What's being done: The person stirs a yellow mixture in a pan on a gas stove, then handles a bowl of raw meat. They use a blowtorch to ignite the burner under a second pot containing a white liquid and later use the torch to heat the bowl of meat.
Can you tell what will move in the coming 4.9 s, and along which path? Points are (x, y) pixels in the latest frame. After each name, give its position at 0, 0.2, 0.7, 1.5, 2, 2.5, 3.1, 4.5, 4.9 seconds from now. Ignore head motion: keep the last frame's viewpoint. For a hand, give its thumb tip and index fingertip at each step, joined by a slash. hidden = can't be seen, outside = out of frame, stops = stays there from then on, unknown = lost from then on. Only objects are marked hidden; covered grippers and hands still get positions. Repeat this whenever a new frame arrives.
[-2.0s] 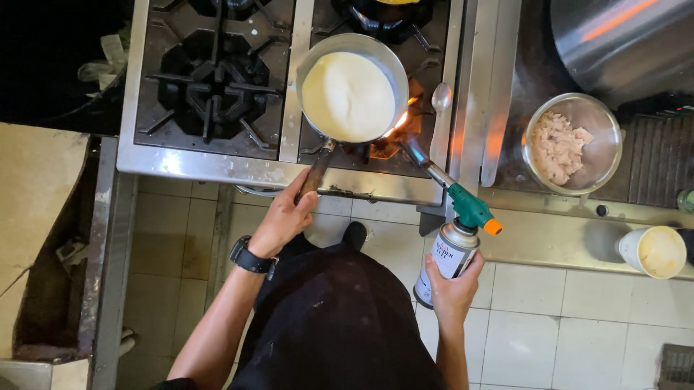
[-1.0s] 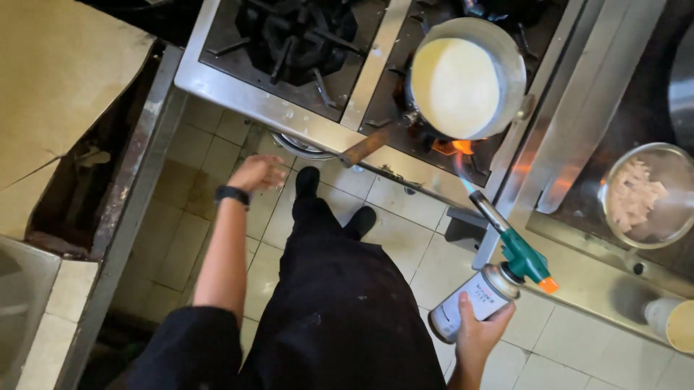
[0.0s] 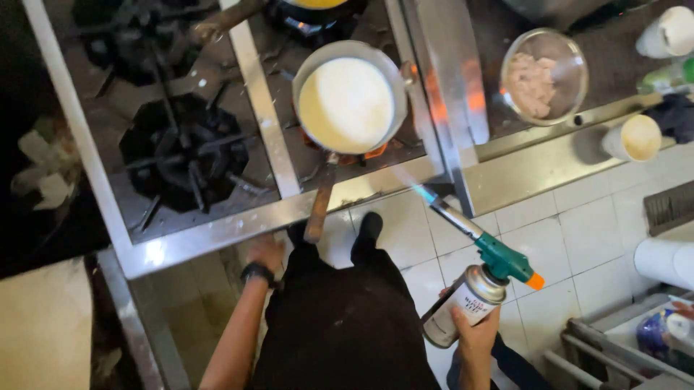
green blowtorch head: (497, 255) (511, 252) (585, 205) outside outside outside outside outside (688, 44)
white butane canister: (463, 307) (470, 295) (549, 238) outside outside outside outside outside outside
white cup of seasoning powder: (668, 34) (668, 34) (668, 34) (668, 34) (668, 34) (668, 34) (668, 34) (668, 34) (652, 38)
left hand: (283, 244)/(277, 250) (358, 280)/(356, 258) (571, 265)/(575, 209) outside outside (643, 36)/(621, 17) outside (681, 9)/outside (629, 45)/(625, 29)
right hand: (452, 308)/(473, 284) (470, 301)/(473, 271) (655, 245)/(668, 224) outside outside outside outside outside outside

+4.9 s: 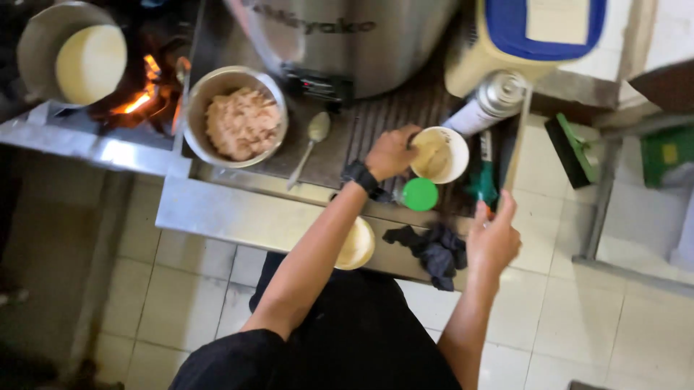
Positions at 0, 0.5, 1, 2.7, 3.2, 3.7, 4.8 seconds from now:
paper cup with yellow residue: (355, 244) (355, 244) (348, 243) outside hidden hidden hidden
white cup of seasoning powder: (438, 155) (341, 196) (217, 212) hidden (224, 197) stops
dark cloth: (432, 251) (432, 251) (432, 251) (432, 251) (432, 251) (428, 240) (319, 238)
spice jar with green lid: (416, 195) (416, 195) (416, 195) (416, 195) (416, 195) (416, 195) (406, 174)
left hand: (417, 151)/(423, 133) (315, 191)/(323, 172) (189, 219)/(193, 204) outside unknown
right hand: (482, 206)/(504, 195) (497, 229)/(514, 216) (322, 267)/(349, 206) (2, 260)/outside outside/(22, 242) (398, 233)/(435, 235) (384, 162)/(411, 155)

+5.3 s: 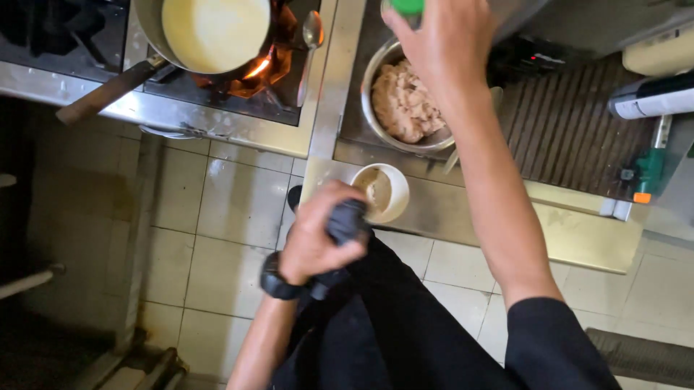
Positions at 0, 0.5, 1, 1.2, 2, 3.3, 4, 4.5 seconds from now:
steel bowl of meat: (407, 100) (407, 100) (407, 100) (407, 100) (435, 185) (365, 187) (360, 182) (360, 182)
white cup of seasoning powder: (381, 193) (381, 193) (354, 182) (334, 177) (332, 175) (423, 63) stops
dark cloth: (346, 221) (263, 202) (276, 181) (272, 177) (303, 208) (267, 210) (226, 245) (166, 235)
spice jar with green lid: (406, 7) (386, 20) stops
metal spoon: (476, 123) (476, 123) (476, 123) (476, 123) (476, 123) (476, 123) (474, 123) (477, 141)
left hand: (364, 237)/(366, 200) (309, 221)/(311, 197) (314, 202)/(327, 166) (299, 192)/(305, 154) (314, 182)/(308, 196) (272, 181)/(289, 187) (228, 205)/(241, 205) (173, 210)/(186, 210)

